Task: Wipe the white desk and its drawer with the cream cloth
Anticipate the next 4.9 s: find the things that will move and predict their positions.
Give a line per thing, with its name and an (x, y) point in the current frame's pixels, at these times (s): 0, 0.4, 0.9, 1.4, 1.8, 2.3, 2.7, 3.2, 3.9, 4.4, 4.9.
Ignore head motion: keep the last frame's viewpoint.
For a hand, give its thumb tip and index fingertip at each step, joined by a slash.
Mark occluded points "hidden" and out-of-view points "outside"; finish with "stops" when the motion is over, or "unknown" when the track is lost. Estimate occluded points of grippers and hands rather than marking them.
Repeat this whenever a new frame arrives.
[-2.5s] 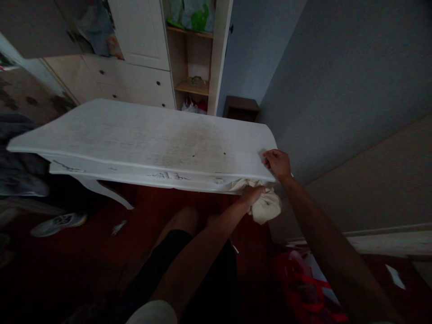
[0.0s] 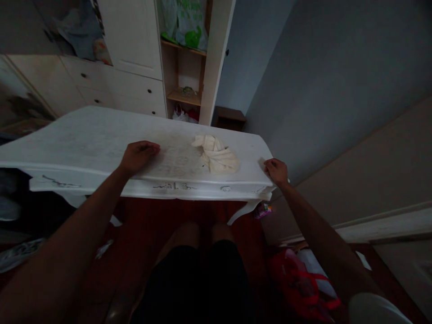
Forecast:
cream cloth: (217, 155) (217, 155) (207, 152) (240, 159) (262, 162) (264, 173) (254, 201) (200, 195) (209, 196) (267, 197) (252, 176)
right hand: (267, 163)/(264, 166) (262, 155)/(258, 156) (206, 164)/(210, 142) (242, 167)/(250, 151) (265, 169)/(274, 157) (268, 183)/(278, 169) (253, 205)/(261, 193) (205, 205)/(208, 190) (213, 208)/(215, 190) (269, 203)/(275, 194) unknown

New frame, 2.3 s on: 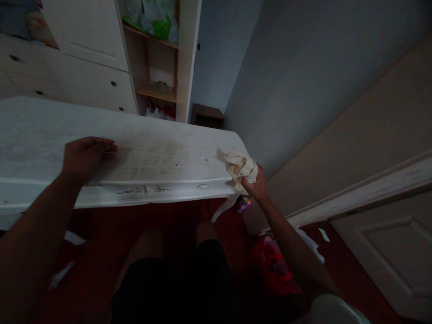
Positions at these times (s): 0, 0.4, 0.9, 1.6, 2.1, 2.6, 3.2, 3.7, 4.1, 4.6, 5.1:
cream cloth: (241, 168) (233, 197) (177, 197) (188, 197) (245, 191) (230, 172) (213, 151) stops
white desk drawer: (198, 188) (198, 188) (198, 188) (198, 188) (198, 188) (198, 188) (198, 188) (198, 188) (202, 190) (203, 197) (206, 218)
left hand: (113, 145)/(114, 145) (114, 145)/(116, 145) (115, 147)/(118, 146) (113, 146)/(116, 146) (114, 146)/(116, 146) (117, 149)/(120, 149) (117, 161)/(121, 160) (202, 197)/(202, 197) (202, 186)/(207, 190) (201, 200)/(208, 204) (208, 242)/(214, 248)
right hand: (244, 178)/(252, 164) (231, 201)/(238, 188) (182, 207)/(184, 191) (191, 209)/(193, 190) (246, 197)/(252, 188) unknown

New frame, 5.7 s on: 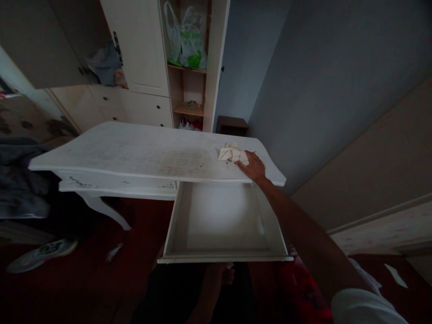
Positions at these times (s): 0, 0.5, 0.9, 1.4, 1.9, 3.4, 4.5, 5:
cream cloth: (232, 154) (232, 166) (228, 198) (238, 205) (243, 209) (203, 208) (230, 238) (228, 233)
left hand: (225, 255)/(225, 248) (229, 261)/(229, 264) (228, 261)/(232, 265) stops
right hand: (237, 162)/(243, 152) (239, 174)/(242, 163) (242, 208)/(242, 195) (241, 205)/(244, 194) (240, 201)/(241, 190) (189, 224)/(186, 220) (242, 244)/(234, 245) (247, 241)/(245, 214)

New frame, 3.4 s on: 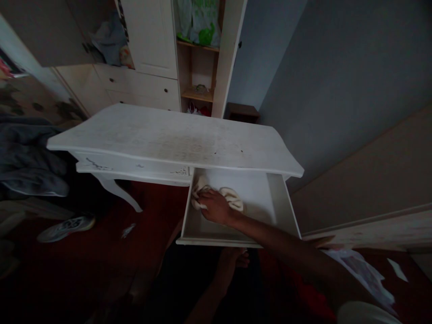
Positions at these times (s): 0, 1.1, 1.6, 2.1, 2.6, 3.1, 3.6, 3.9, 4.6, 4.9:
cream cloth: (216, 194) (242, 224) (242, 220) (243, 221) (242, 212) (236, 187) (209, 189) (198, 199) (199, 215) (199, 212)
right hand: (203, 210)/(199, 205) (255, 231)/(246, 232) (261, 229)/(259, 202) (264, 233)/(261, 210) (259, 217)/(264, 196) (250, 182)/(253, 173) (223, 181)/(228, 173) (200, 186)/(199, 172) (198, 214)/(198, 204) (194, 231)/(198, 222)

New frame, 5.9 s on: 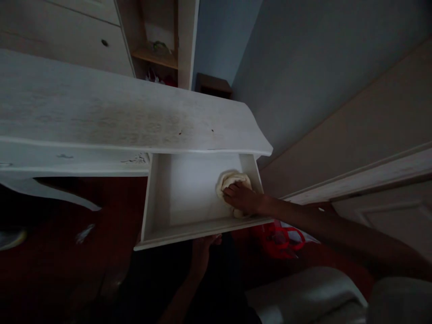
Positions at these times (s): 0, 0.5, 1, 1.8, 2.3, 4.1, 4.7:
cream cloth: (232, 186) (238, 185) (232, 174) (209, 180) (175, 184) hidden (163, 173)
white desk drawer: (201, 197) (201, 198) (202, 197) (203, 196) (208, 196) (208, 194) (212, 194)
right hand: (237, 207)/(225, 199) (244, 201)/(230, 190) (232, 178)/(228, 160) (214, 168)/(214, 158) (178, 169)/(182, 156) unknown

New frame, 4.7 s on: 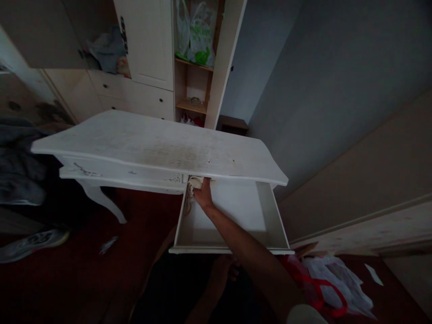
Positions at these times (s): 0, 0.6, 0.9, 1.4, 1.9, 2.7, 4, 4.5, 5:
cream cloth: (192, 191) (191, 205) (190, 207) (203, 226) (261, 229) (245, 201) (240, 157) stops
white desk drawer: (231, 216) (230, 216) (231, 217) (230, 215) (225, 214) (224, 216) (227, 214) (232, 212) (229, 200)
left hand: (233, 253)/(236, 261) (234, 255)/(238, 260) (234, 255)/(238, 258) (231, 252)/(234, 255) (235, 254)/(236, 256) (234, 254)/(236, 256) (232, 255)/(231, 257) (235, 242)/(238, 248) (231, 215)/(233, 216)
right hand: (195, 189)/(199, 170) (202, 207)/(188, 186) (198, 207)/(182, 189) (215, 255)/(196, 245) (290, 241)/(262, 235) (260, 191)/(248, 189) (247, 172)/(250, 154) stops

